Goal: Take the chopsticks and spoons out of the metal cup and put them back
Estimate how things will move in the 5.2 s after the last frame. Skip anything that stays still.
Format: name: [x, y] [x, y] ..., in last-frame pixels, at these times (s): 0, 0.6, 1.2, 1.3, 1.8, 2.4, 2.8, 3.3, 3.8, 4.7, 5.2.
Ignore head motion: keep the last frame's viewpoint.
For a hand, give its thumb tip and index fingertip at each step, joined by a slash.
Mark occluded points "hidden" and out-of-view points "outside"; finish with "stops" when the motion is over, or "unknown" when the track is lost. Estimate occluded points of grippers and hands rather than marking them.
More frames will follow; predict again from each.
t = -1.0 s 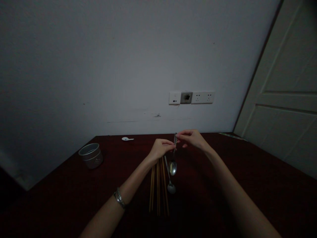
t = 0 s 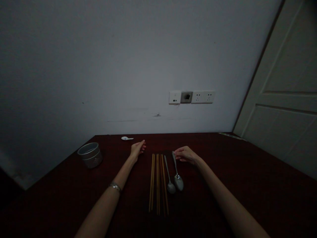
white ceramic soup spoon: [126, 138] [126, 138] [126, 138] [126, 138] [126, 138] [126, 138] [126, 138] [131, 136] [133, 128] [167, 142] [165, 143]
left hand: [145, 141]/[145, 144] [146, 142]/[146, 146] [147, 143]/[147, 146] [147, 143]/[147, 146] [147, 143]/[147, 147] [137, 136]/[137, 137] [129, 141]/[132, 137] [131, 141]/[133, 140] [137, 127]/[137, 126] [167, 135]/[166, 135] [166, 135]/[165, 134]
right hand: [174, 153]/[173, 154] [171, 156]/[174, 158] [172, 157]/[175, 159] [172, 157]/[175, 159] [172, 158]/[175, 159] [180, 149]/[182, 151] [181, 148]/[183, 150] [181, 147]/[183, 150] [182, 148]/[183, 149] [177, 143]/[177, 144] [166, 142]/[165, 141]

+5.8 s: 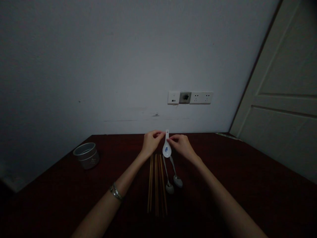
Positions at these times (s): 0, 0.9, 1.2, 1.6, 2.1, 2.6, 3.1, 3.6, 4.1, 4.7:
white ceramic soup spoon: [167, 146] [181, 166] [181, 167] stops
left hand: [165, 133]/[164, 134] [140, 140]/[143, 145] [141, 141]/[144, 146] [141, 141]/[144, 146] [141, 141]/[144, 147] [141, 142]/[144, 146] [142, 142]/[144, 147] [142, 141]/[144, 146] [136, 124]/[137, 123] [83, 141]/[77, 130]
right hand: [169, 139]/[167, 142] [180, 160]/[182, 163] [180, 162]/[183, 165] [179, 162]/[183, 166] [179, 162]/[183, 166] [180, 163]/[183, 165] [180, 163]/[184, 166] [185, 149]/[189, 157] [189, 149]/[190, 157] [187, 154]/[189, 159]

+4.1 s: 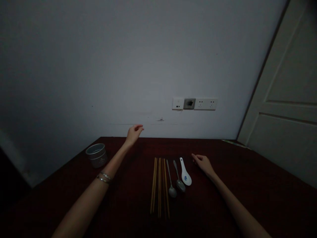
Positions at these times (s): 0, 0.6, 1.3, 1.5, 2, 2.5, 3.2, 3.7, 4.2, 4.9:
metal cup: [97, 155] [97, 155] [97, 157] [96, 157] [107, 150] [150, 140] [168, 145] stops
left hand: [142, 128]/[143, 127] [95, 141]/[91, 132] [97, 158]/[88, 144] [98, 157]/[91, 145] [109, 149]/[107, 142] [153, 140]/[149, 134] [170, 146]/[167, 138] [171, 147]/[167, 140] [171, 148]/[166, 139] [155, 139]/[150, 136]

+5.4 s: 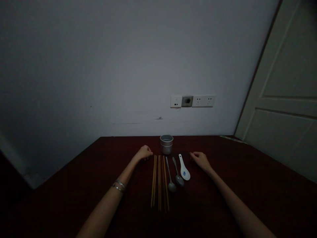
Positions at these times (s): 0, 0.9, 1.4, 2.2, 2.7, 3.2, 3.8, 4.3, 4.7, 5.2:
pair of wooden chopsticks: [154, 180] [154, 180] [154, 181] [154, 181] [155, 179] [159, 164] [162, 161] [166, 153] [165, 152] [167, 150]
left hand: [152, 154]/[151, 155] [155, 158]/[151, 162] [156, 159]/[151, 163] [159, 160]/[154, 160] [157, 155]/[153, 160] [159, 140]/[156, 145] [161, 140]/[159, 144] [168, 136]/[168, 135] [168, 135]/[167, 135] [170, 137]/[171, 135]
right hand: [190, 153]/[192, 160] [190, 153]/[192, 160] [190, 153]/[192, 160] [190, 153]/[192, 160] [190, 151]/[192, 158] [165, 146]/[162, 148] [157, 154]/[156, 157] [165, 150]/[159, 150] [169, 148]/[164, 147] [172, 131]/[167, 123]

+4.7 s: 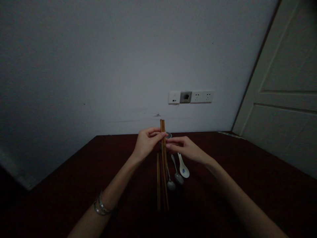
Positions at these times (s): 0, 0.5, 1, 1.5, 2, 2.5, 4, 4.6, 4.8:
pair of wooden chopsticks: [164, 151] [165, 150] [167, 152] stops
left hand: [166, 133]/[165, 132] [169, 135]/[169, 133] [170, 138]/[170, 136] [172, 140]/[173, 139] [173, 142]/[175, 141] stops
right hand: [167, 147]/[162, 145] [171, 129]/[165, 120] [170, 129]/[166, 121] [171, 130]/[165, 124] [170, 131]/[166, 128] [171, 131]/[166, 129] [171, 132]/[166, 131] [170, 136]/[170, 137] [170, 135]/[170, 138]

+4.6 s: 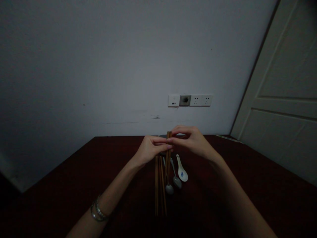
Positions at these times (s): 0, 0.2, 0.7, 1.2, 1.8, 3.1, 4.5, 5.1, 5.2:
pair of wooden chopsticks: [168, 156] [169, 156] [168, 156] [168, 158] [167, 159] [166, 122] [163, 130] stops
left hand: [172, 147]/[174, 142] [172, 147]/[174, 144] [172, 146]/[174, 144] [174, 153]/[175, 152] [173, 153]/[175, 154] [139, 145]/[140, 148] stops
right hand: [170, 139]/[170, 140] [170, 139]/[170, 142] [169, 137]/[169, 141] [169, 135]/[170, 139] [168, 136]/[169, 140] [164, 106]/[166, 106] [162, 120]/[164, 121] stops

